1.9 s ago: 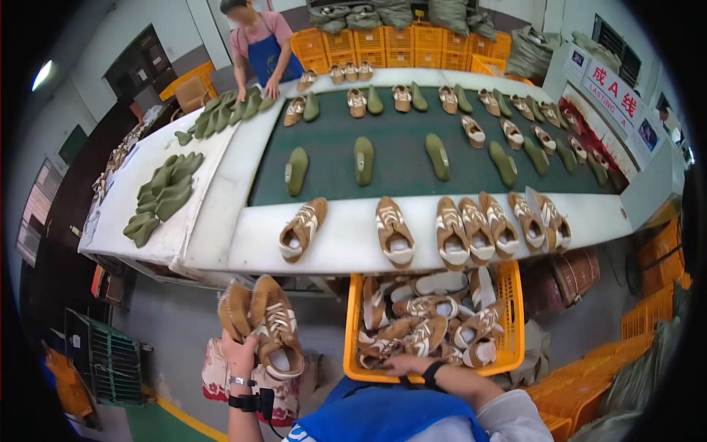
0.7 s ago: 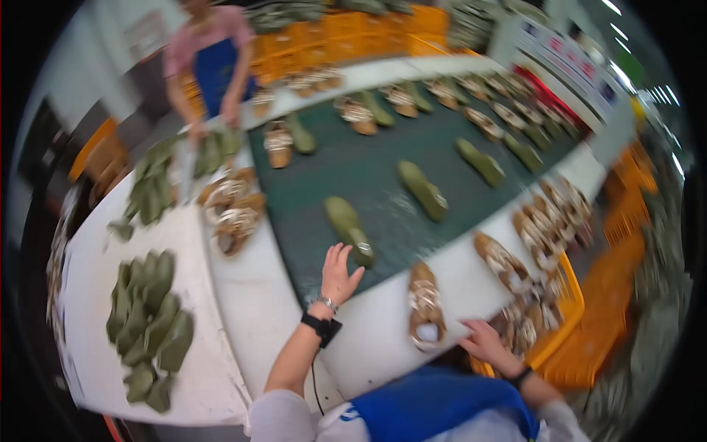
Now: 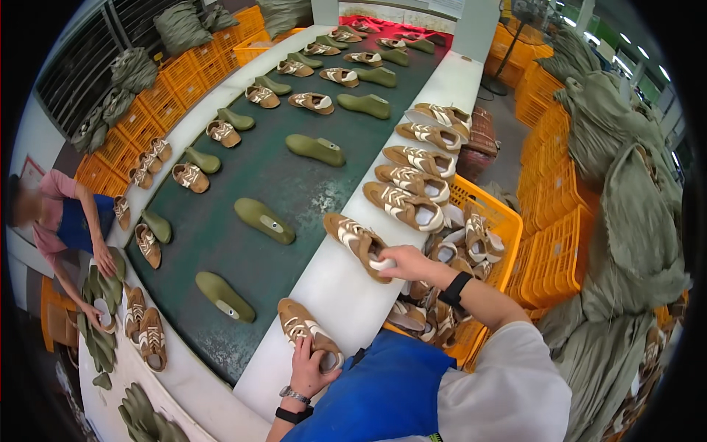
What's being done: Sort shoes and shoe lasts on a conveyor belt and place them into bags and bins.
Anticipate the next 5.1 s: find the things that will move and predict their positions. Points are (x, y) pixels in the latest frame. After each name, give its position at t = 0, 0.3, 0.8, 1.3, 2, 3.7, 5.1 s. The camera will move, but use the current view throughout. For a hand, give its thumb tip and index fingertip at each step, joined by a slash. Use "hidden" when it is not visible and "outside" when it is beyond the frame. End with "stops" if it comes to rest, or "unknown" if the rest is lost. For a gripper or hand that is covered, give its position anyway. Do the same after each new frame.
brown sneaker with white stripes: (309, 335) (299, 327) (215, 254) (224, 236) (237, 206) (244, 189) (244, 189)
brown sneaker with white stripes: (359, 245) (322, 185) (277, 153) (270, 160) (272, 142) stops
green shoe last: (264, 220) (264, 220) (264, 220) (264, 220) (266, 197) (276, 178) (276, 178)
green shoe last: hidden hidden hidden hidden hidden (209, 439) (193, 355)
green shoe last: hidden hidden hidden hidden hidden (186, 428) (230, 411)
left hand: (338, 372)/(325, 354) (326, 366)/(323, 358) (224, 273)/(223, 271) (247, 251)/(238, 242) (262, 221)/(255, 210) outside (253, 427)/(226, 424)
right hand: (384, 272)/(384, 262) (367, 186)/(355, 193) (289, 170)/(290, 160) (287, 172)/(281, 167) (283, 211)/(268, 192) outside (201, 361)/(192, 334)

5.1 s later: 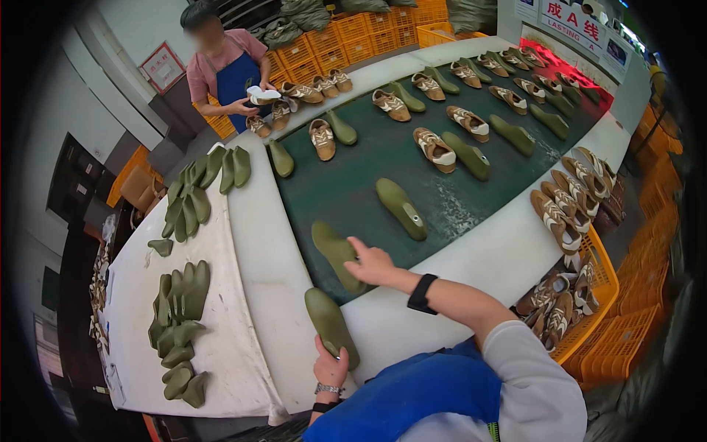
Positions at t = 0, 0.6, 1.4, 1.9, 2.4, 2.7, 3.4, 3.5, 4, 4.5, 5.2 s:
green shoe last: (337, 256) (337, 234) stops
brown sneaker with white stripes: hidden (542, 335) (560, 317) (467, 266) (379, 292) (339, 299) (351, 271) (351, 280) (371, 277) (299, 223) (301, 219)
brown sneaker with white stripes: hidden (561, 325) (561, 325) (547, 322) (516, 225) (379, 181) (369, 178) stops
left hand: (343, 351)/(315, 336) (331, 349)/(309, 329) (528, 352)/(551, 310) (459, 288)/(457, 277) (374, 315)/(381, 305) (344, 331)/(344, 314) (361, 289)/(360, 280) (362, 294)/(359, 284) (338, 339)/(325, 324) (340, 345)/(329, 331) (326, 342)/(307, 320)
right hand: (350, 264)/(353, 236) (468, 294)/(461, 299) (548, 334)/(539, 327) (530, 353)/(530, 350) (519, 269)/(520, 263) (389, 212)/(393, 204) (383, 296)/(371, 267) (387, 312)/(373, 290) (388, 303)/(385, 293) (314, 240)/(310, 229) (491, 307)/(489, 303)

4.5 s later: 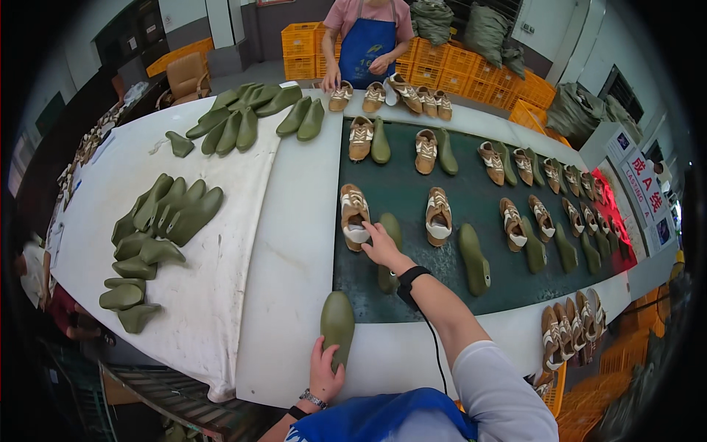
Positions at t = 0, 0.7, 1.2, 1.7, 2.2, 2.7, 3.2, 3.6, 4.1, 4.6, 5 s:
green shoe last: (337, 328) (323, 329) (357, 349) (355, 348) (373, 357) (362, 357) stops
brown sneaker with white stripes: hidden hidden (452, 397) (464, 397) (506, 415) (365, 334) (298, 327) (274, 310) (294, 348) (319, 337) (309, 325)
green shoe last: (138, 318) (138, 318) (138, 318) (138, 318) (138, 318) (138, 318) (138, 318) (138, 318) (138, 318) (133, 310) (190, 300)
left hand: (339, 365)/(336, 347) (320, 354)/(313, 322) (357, 376)/(353, 343) (355, 374)/(350, 342) (374, 381)/(375, 354) (358, 372)/(360, 339) (309, 365)/(293, 347) (316, 401)/(302, 387) (287, 396)/(282, 378) (154, 297)/(153, 291) (201, 308)/(196, 297)
right hand: (363, 244)/(364, 231) (477, 386)/(476, 381) (456, 409)/(456, 409) (471, 406)/(460, 403) (504, 439)/(501, 422) (364, 387)/(367, 368) (325, 366)/(315, 353) (304, 359)/(288, 344) (310, 383)/(310, 373) (331, 376)/(333, 368) (313, 370)/(316, 361)

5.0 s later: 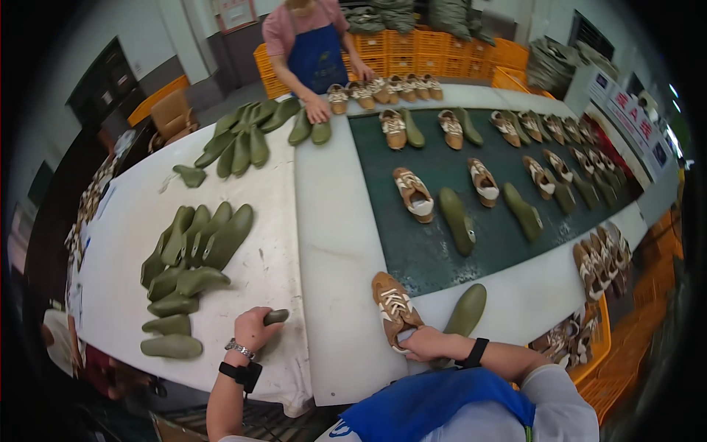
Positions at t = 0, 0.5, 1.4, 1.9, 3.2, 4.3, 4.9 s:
green shoe last: (464, 315) (464, 315) (464, 315) (464, 315) (464, 315) (464, 315) (418, 326)
brown sneaker with white stripes: (398, 313) (399, 310) (440, 255) (376, 199) (371, 189) stops
green shoe last: (268, 318) (351, 307) (395, 241) (396, 259) (402, 221) (408, 222) (408, 222)
left hand: (280, 325)/(271, 316) (331, 283)/(317, 260) (399, 283)/(398, 263) (341, 365)/(325, 344) (336, 360)/(320, 340) (336, 348)/(321, 330) (378, 378)/(370, 354)
right hand: (408, 357)/(408, 348) (408, 353)/(410, 349) (441, 300)/(436, 284) (377, 219)/(376, 210) (401, 234)/(402, 214) (437, 292)/(435, 284) (391, 342)/(393, 326)

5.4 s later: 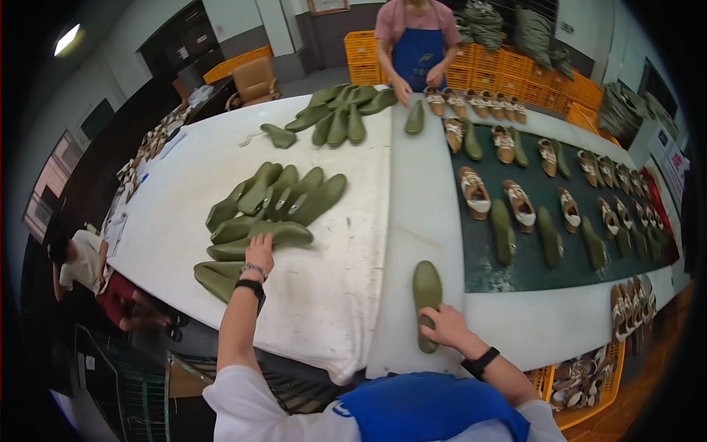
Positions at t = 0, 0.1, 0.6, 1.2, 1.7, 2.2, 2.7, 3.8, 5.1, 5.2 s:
green shoe last: (426, 304) (425, 301) (416, 291) (416, 283) (419, 281) (418, 279) (418, 278) (413, 277) (426, 269) (427, 270)
green shoe last: (282, 234) (284, 233) (353, 247) (390, 284) stops
green shoe last: (318, 200) (318, 200) (318, 200) (320, 200) (379, 257) stops
green shoe last: (299, 193) (299, 193) (299, 193) (300, 193) (361, 245) stops
green shoe last: (281, 191) (281, 191) (281, 191) (281, 191) (281, 191) (335, 217) (351, 224) stops
green shoe last: (258, 188) (258, 188) (258, 188) (258, 188) (258, 188) (258, 188) (277, 183) (327, 228) stops
green shoe last: (253, 179) (253, 179) (253, 179) (253, 179) (253, 179) (253, 179) (253, 179) (313, 205) (304, 234) (304, 234)
green shoe last: (219, 286) (219, 286) (219, 286) (219, 286) (219, 286) (219, 286) (219, 286) (219, 286) (272, 254) (278, 253)
left hand: (272, 255)/(274, 235) (265, 246)/(266, 224) (355, 256)/(344, 245) (314, 215)/(301, 209) (312, 221)/(302, 200) (299, 219)/(292, 207) (283, 203)/(270, 194) (308, 235)/(301, 215) (283, 282)/(273, 262) (288, 285)/(280, 264)
right hand: (425, 328)/(424, 315) (424, 327)/(424, 314) (419, 321)/(420, 309) (413, 314)/(415, 302) (415, 309)/(418, 296) (416, 311)/(420, 299) (416, 312)/(420, 300) (399, 303)/(426, 279) (433, 291)/(442, 267) (433, 291)/(442, 267)

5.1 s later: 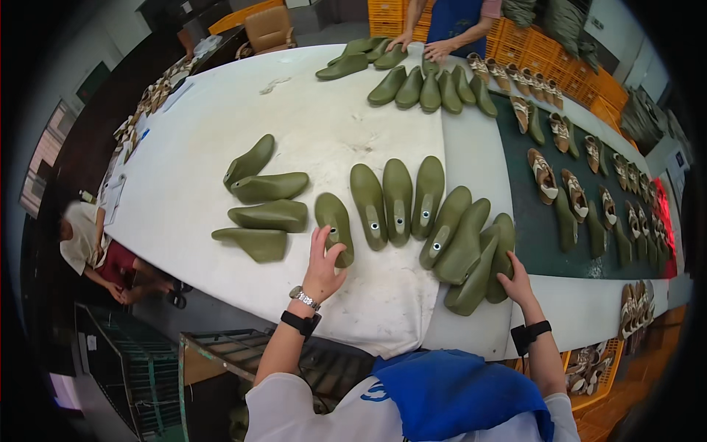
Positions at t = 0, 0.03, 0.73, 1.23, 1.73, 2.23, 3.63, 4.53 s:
green shoe last: (252, 243) (252, 243) (257, 239) (323, 260) (521, 255) (520, 293) (515, 292) (529, 275)
green shoe last: (268, 215) (268, 215) (268, 215) (268, 215) (268, 215) (264, 218) (319, 241) (319, 241)
green shoe last: (250, 160) (250, 160) (250, 160) (250, 160) (250, 160) (250, 160) (246, 166) (282, 207)
left hand: (345, 264)/(338, 239) (348, 266)/(342, 241) (247, 220)/(224, 233) (289, 245)/(312, 236) (300, 208)/(292, 189) (298, 245)/(289, 221) (225, 193)/(214, 179) (282, 251)/(281, 246)
right hand: (501, 277)/(511, 252) (501, 277)/(511, 252) (502, 280)/(513, 255) (460, 277)/(458, 258) (532, 276)/(530, 266) (522, 313)/(535, 301) (513, 312)/(528, 301) (538, 279)/(534, 284)

